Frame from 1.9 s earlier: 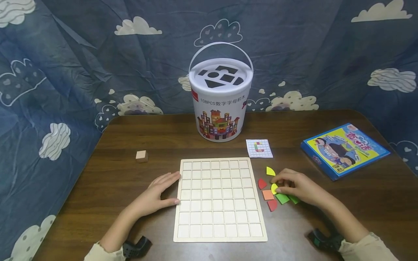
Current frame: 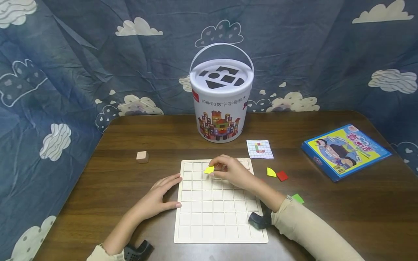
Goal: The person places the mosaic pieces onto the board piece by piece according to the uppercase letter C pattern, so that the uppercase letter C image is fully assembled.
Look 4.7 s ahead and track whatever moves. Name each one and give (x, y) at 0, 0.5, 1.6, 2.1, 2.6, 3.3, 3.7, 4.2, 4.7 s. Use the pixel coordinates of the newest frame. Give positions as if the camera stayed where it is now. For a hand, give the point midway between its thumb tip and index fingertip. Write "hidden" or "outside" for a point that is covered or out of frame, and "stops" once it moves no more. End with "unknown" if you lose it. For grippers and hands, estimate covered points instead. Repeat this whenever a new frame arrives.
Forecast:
red square tile: (282, 176) (282, 176) (282, 176) (282, 176) (282, 177) (270, 166) (229, 162) (218, 173) (216, 175)
right hand: (215, 170) (213, 175) (222, 168) (268, 167) (284, 175) (273, 168) (232, 163) (223, 173) (222, 174)

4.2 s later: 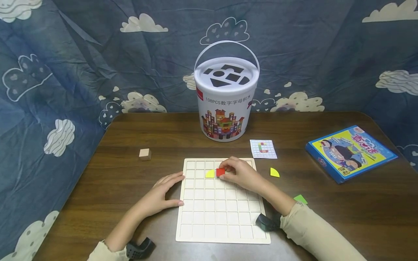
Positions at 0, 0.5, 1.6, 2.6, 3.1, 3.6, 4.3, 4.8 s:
yellow quarter-circle tile: (274, 173) (274, 173) (274, 172) (258, 162) (228, 167) (229, 173) stops
right hand: (226, 172) (225, 173) (270, 167) (260, 162) (232, 167) (231, 173) (234, 174) (265, 173)

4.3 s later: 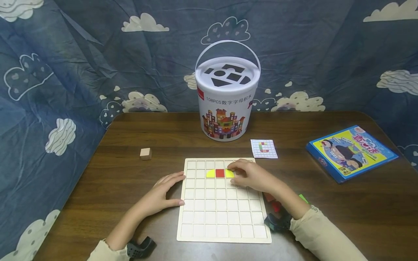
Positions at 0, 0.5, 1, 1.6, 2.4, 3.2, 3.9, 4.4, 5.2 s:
green square tile: (303, 199) (303, 199) (303, 199) (303, 203) (257, 176) (215, 179) (212, 181) stops
right hand: (235, 174) (266, 173) (296, 194) (306, 203) (261, 177) (219, 179) (218, 182) (217, 183) (255, 182)

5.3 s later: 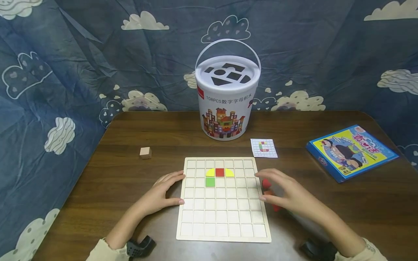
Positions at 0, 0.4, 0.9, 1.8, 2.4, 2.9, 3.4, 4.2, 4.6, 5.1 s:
green square tile: (290, 206) (290, 206) (289, 210) (243, 200) (215, 195) (212, 193) stops
right hand: (262, 185) (283, 200) (291, 208) (248, 201) (220, 195) (217, 193) (216, 192) (249, 183) (268, 180) (269, 181)

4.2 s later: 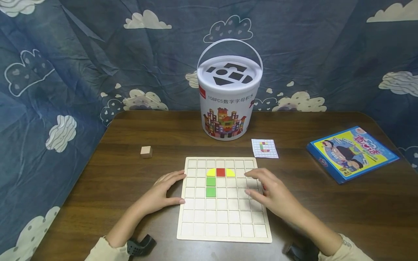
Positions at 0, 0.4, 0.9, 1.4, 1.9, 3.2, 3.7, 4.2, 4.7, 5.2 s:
red quarter-circle tile: (267, 183) (267, 183) (267, 182) (267, 182) (246, 185) (211, 202) stops
right hand: (250, 183) (269, 180) (270, 182) (270, 183) (251, 187) (217, 202) (230, 198) (268, 192) (271, 193) (273, 193)

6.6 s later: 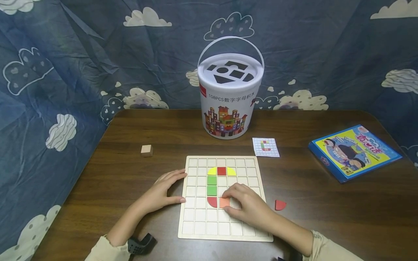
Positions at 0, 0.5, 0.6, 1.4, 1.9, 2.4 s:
red quarter-circle tile: (280, 205) (280, 205) (280, 205) (280, 205) (281, 205) (262, 199)
right hand: (228, 202) (228, 202) (228, 202) (273, 198) (281, 203) (265, 199)

